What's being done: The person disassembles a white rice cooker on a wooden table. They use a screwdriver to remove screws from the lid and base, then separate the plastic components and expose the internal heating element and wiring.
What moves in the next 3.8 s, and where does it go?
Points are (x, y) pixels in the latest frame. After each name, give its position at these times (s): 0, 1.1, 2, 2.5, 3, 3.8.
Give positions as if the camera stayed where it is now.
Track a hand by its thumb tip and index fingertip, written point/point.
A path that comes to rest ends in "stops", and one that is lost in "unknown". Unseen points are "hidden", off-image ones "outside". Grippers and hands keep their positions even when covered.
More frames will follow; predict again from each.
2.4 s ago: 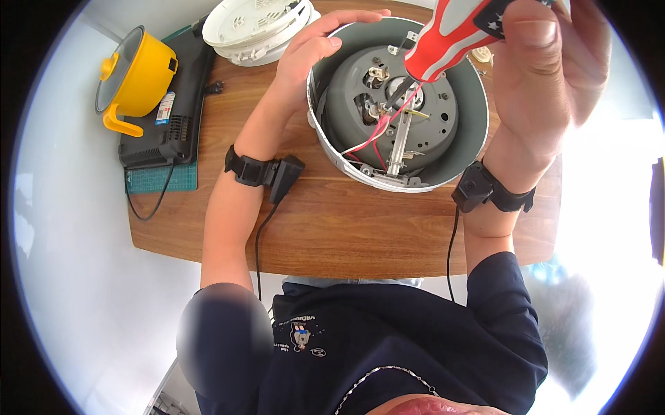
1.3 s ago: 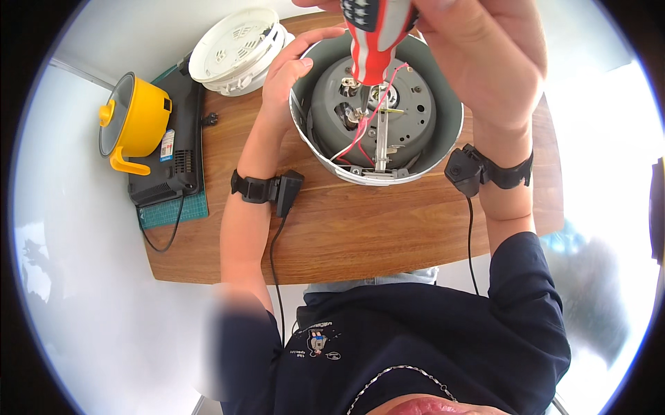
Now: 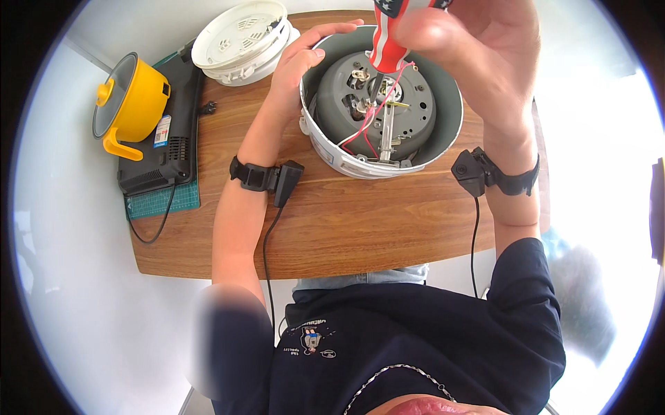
red and white flag-pattern screwdriver: (393, 39) (403, 45) (407, 45) (401, 38) (404, 43) (413, 40)

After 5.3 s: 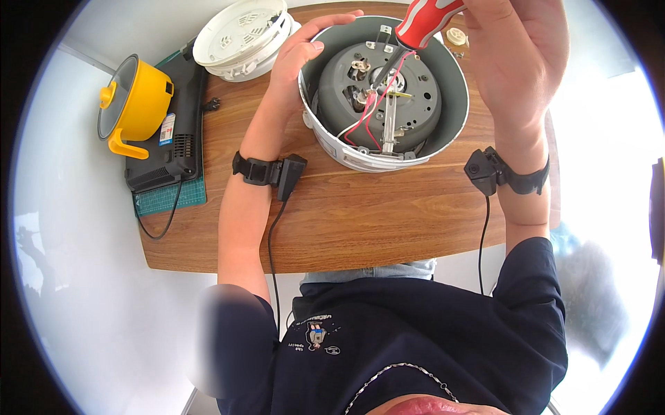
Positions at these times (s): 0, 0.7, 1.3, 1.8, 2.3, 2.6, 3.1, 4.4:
red and white flag-pattern screwdriver: (427, 19) (436, 20) (436, 22) (484, 25) (517, 31) (484, 53) (457, 68) (455, 74)
small metal screw: hidden (377, 87) (374, 85) (401, 83) (419, 82) (410, 122) hidden (396, 135)
left hand: (319, 46)/(354, 22) (333, 36)/(355, 16) (368, 85)/(379, 63) (362, 86)/(368, 63) (353, 137)/(367, 124) (351, 141)/(365, 124) (355, 148)/(365, 135) (345, 145)/(365, 132)

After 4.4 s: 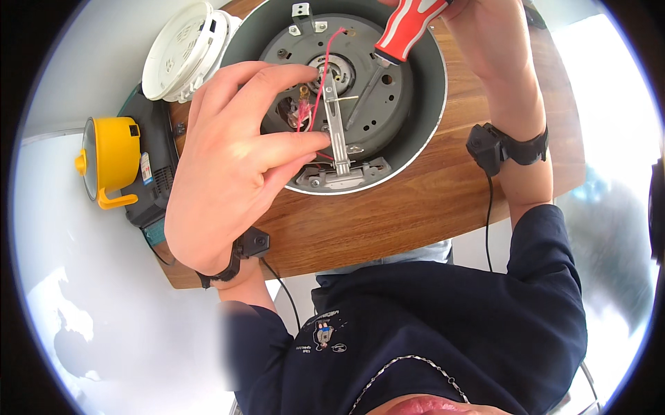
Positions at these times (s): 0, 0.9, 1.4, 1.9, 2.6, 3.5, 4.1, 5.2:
red and white flag-pattern screwdriver: (409, 25) (447, 11) (467, 6) (473, 6) outside (526, 91) (467, 115) hidden
small metal screw: (348, 128) hidden hidden (378, 95) (287, 109) (343, 169) (361, 155) (424, 24)
left hand: (292, 156)/(310, 135) (288, 123)/(305, 110) (272, 123)/(279, 125) (286, 124)/(301, 114) (300, 118)/(289, 90) (329, 196)/(286, 155) (363, 208)/(334, 159) (341, 157)/(333, 131)
right hand: outside outside outside outside outside (581, 176)/(578, 163) (366, 170)/(364, 171) (430, 17)/(425, 17)

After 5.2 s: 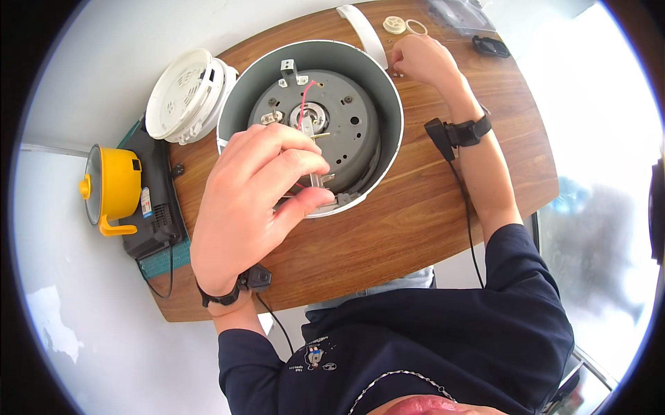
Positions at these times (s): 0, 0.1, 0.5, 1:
red and white flag-pattern screwdriver: hidden hidden (425, 27) (467, 10)
left hand: (323, 196)/(317, 175) (320, 194)/(312, 175) (281, 173)/(269, 154) (246, 135)/(232, 114)
right hand: (402, 64)/(398, 65) (401, 64)/(398, 64) (407, 27)/(408, 21) outside

